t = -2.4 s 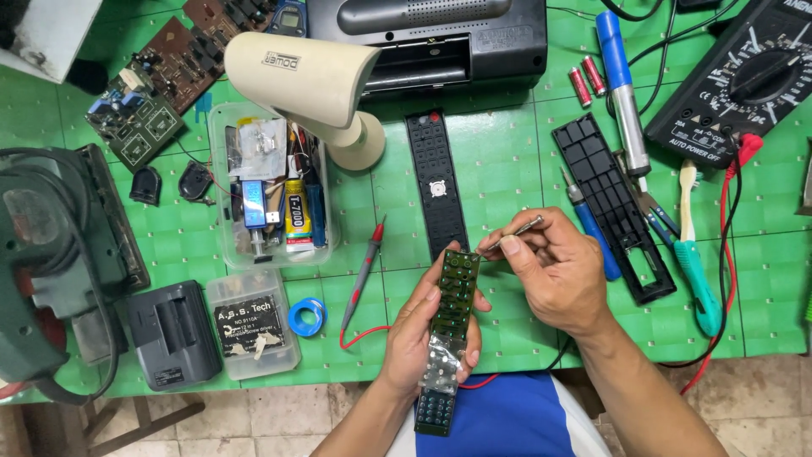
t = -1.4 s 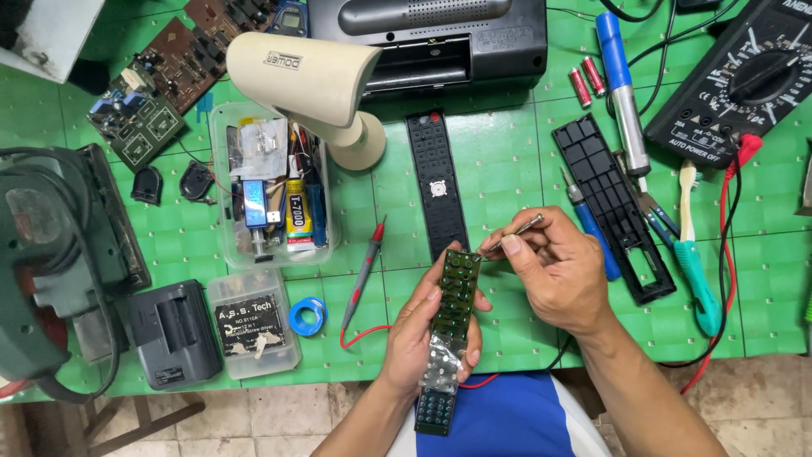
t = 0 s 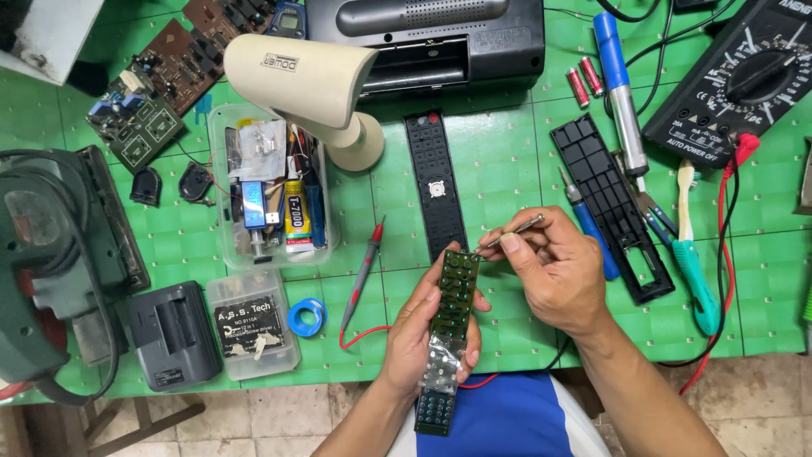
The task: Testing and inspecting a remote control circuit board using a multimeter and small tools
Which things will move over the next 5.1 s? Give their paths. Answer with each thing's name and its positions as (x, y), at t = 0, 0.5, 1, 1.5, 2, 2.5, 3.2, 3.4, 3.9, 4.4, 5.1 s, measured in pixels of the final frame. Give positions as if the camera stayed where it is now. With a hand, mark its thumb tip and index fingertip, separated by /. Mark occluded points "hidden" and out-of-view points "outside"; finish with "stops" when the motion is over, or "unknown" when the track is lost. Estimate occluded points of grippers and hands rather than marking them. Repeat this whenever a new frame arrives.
small metal precision screwdriver: (511, 234) (509, 235) (509, 237) (497, 232) (492, 234) (502, 239) stops
right hand: (505, 238)/(506, 233) (503, 240)/(502, 232) (501, 243)/(503, 234) (492, 236)/(492, 230) (487, 238)/(489, 232) (496, 243)/(496, 236) stops

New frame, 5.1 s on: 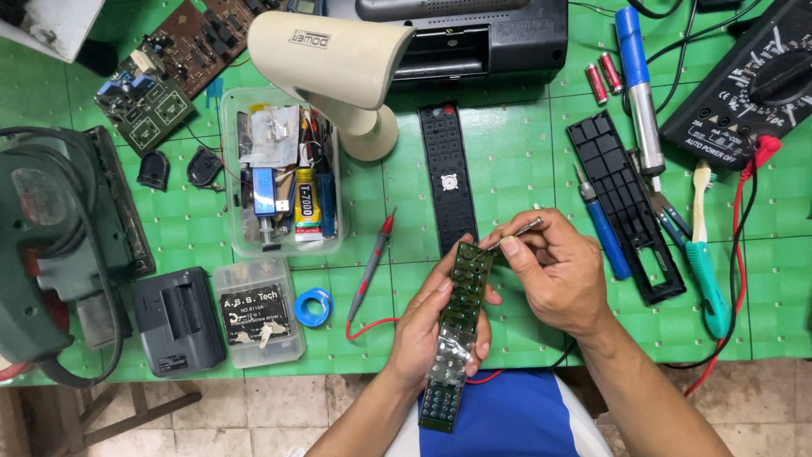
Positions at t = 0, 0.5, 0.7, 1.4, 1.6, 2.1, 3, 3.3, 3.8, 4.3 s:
small metal precision screwdriver: (511, 236) (511, 237) (510, 239) (510, 236) (512, 236) (539, 223) (495, 205) stops
white cotton swab: hidden hidden hidden hidden hidden hidden (542, 221) (543, 210) (543, 220) (471, 266)
right hand: (506, 240)/(506, 232) (508, 243)/(508, 235) (506, 244)/(506, 236) (503, 241)/(502, 233) (507, 240)/(507, 234) (534, 225)/(537, 215) (550, 235)/(556, 229) (550, 220)/(552, 217) (552, 223)/(560, 225) (473, 263)/(473, 259)

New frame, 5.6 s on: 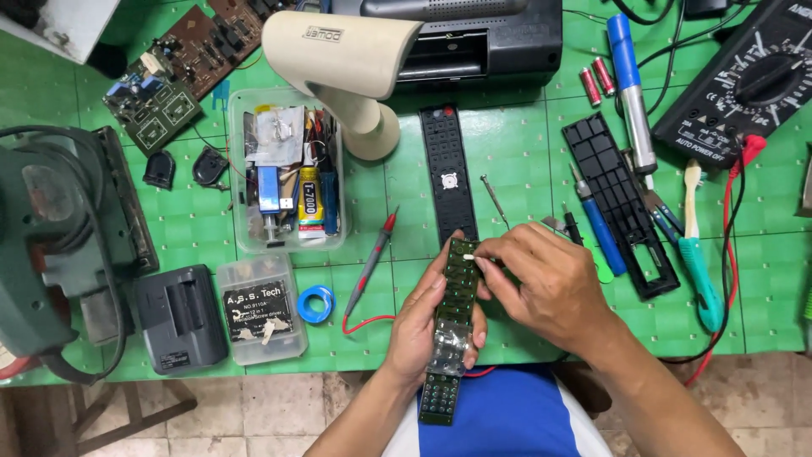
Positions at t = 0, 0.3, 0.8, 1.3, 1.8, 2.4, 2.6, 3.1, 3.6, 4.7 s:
white cotton swab: (480, 259) (477, 260) (478, 259) (488, 263) (493, 248) (488, 250) (469, 247) (466, 249) (531, 215) hidden
right hand: (481, 255)/(483, 255) (476, 258)/(481, 256) (481, 256)/(483, 256) (490, 261)/(495, 260) (495, 244)/(497, 247) (488, 247)/(492, 248) (472, 242)/(475, 244) (467, 246)/(473, 246) (544, 214)/(540, 215) (501, 202)/(508, 208)

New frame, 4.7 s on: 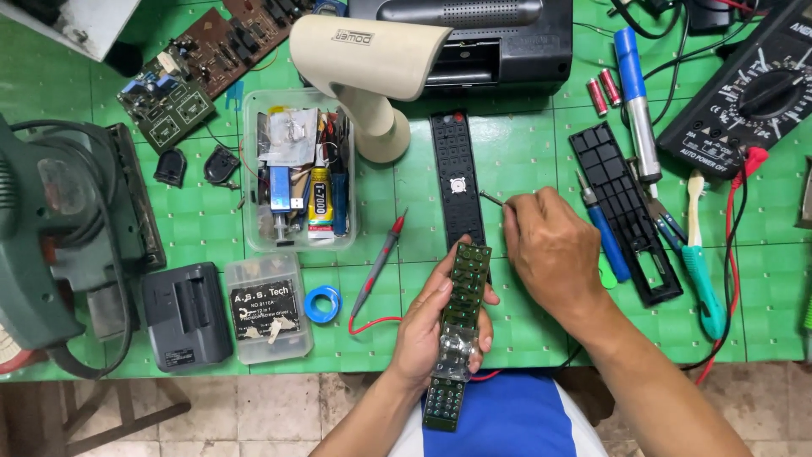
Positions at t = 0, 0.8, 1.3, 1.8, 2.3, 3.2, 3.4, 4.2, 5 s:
small metal precision screwdriver: (499, 202) (501, 216) stops
right hand: (509, 206)/(516, 212) (503, 213)/(508, 204) (497, 219)/(504, 212) stops

